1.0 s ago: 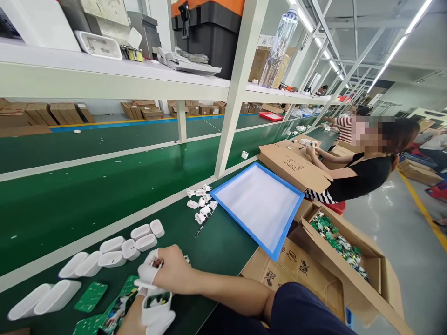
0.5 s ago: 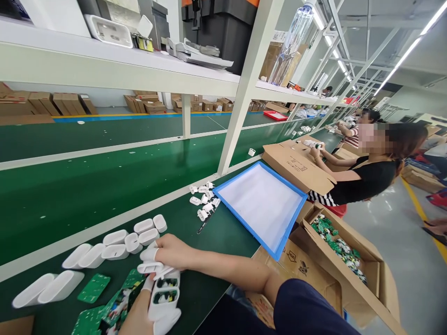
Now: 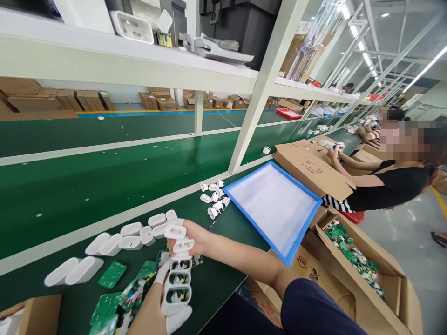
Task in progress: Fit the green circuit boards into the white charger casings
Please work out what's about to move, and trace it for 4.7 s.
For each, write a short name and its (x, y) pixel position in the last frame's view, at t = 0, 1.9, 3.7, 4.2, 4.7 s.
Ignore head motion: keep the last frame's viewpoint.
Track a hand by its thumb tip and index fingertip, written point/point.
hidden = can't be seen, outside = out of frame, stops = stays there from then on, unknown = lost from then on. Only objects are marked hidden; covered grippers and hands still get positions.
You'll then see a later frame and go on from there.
bunch of white charger casings: (179, 275) (195, 235) (198, 261) (190, 283) (162, 288)
left hand: (189, 296)/(173, 258) (179, 243)/(182, 230) unknown

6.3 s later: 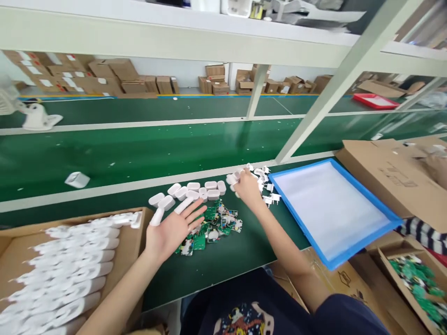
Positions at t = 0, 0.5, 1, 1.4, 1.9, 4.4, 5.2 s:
bunch of white charger casings: (233, 180) (226, 189) stops
bunch of white chargers with circuit boards: (127, 220) (127, 220) (127, 220) (127, 220) (127, 220) (110, 249) (194, 228)
left hand: (165, 201)/(193, 194) (156, 210)/(183, 197) (135, 217)/(168, 199) (135, 219)/(172, 200) (137, 219)/(169, 201) (196, 243)/(202, 239) (197, 222)/(206, 222)
right hand: (234, 178)/(236, 177) (221, 186)/(222, 181) (180, 246)/(175, 243) (180, 241)/(182, 247) (182, 235)/(185, 241) (119, 241)/(119, 246) (194, 224)/(200, 224)

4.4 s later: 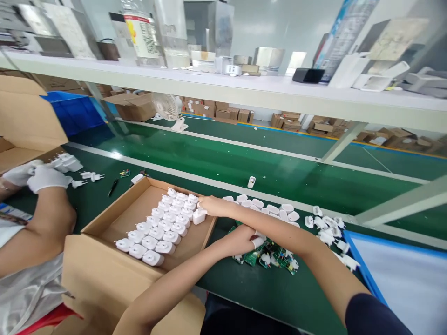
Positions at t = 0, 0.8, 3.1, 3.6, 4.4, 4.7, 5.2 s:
bunch of white chargers with circuit boards: (198, 212) (262, 230) (280, 226) (289, 237) (288, 239) (289, 240) (282, 249)
left hand: (262, 244)/(267, 244) (266, 227)/(271, 233) (284, 240)/(275, 220) unknown
right hand: (205, 209)/(205, 213) (267, 227)/(270, 231) (282, 221)/(282, 211) (276, 241)/(281, 237) (290, 239)/(290, 233) (296, 237)/(298, 231) (303, 229)/(301, 226)

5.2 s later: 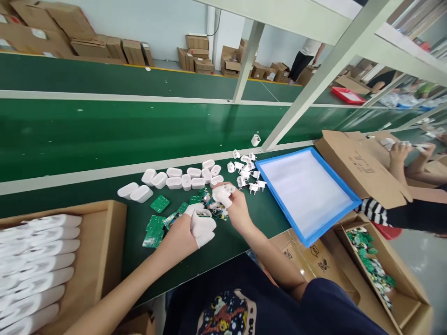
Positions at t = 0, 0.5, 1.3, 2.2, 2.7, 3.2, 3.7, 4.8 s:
bunch of white chargers with circuit boards: (203, 226) (202, 226) (200, 226) (196, 220) (195, 218) (195, 219) (199, 231) (201, 239)
bunch of white plug caps: (223, 193) (220, 190) (215, 194) (217, 188) (219, 186) (221, 185) (215, 189) (211, 196)
left hand: (209, 232)/(203, 210) (209, 239)/(208, 212) (207, 243)/(210, 213) (203, 234)/(203, 204) (203, 233)/(202, 204) (204, 234)/(200, 197) (203, 251)/(209, 220) (205, 257)/(205, 237)
right hand: (214, 196)/(213, 192) (215, 191)/(211, 190) (204, 196)/(204, 195) (208, 189)/(210, 194) (211, 187)/(213, 191) (214, 184)/(212, 189) (203, 192)/(203, 195) (196, 204)/(195, 203)

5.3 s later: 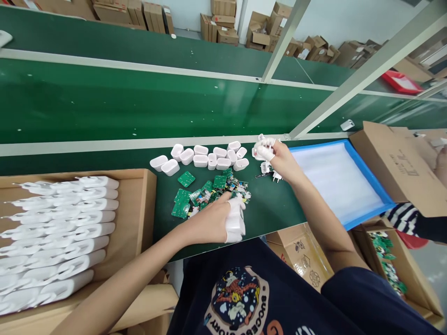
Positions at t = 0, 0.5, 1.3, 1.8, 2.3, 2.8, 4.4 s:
bunch of white chargers with circuit boards: hidden hidden (236, 201) (239, 204) (193, 172) (192, 172) (189, 170)
bunch of white plug caps: (263, 150) (270, 160) stops
right hand: (258, 147)/(258, 151) (264, 161)/(267, 149) (238, 203)/(237, 196) (247, 204)/(247, 204) (260, 199)/(258, 195) (260, 203)/(258, 198) (285, 177)/(281, 178)

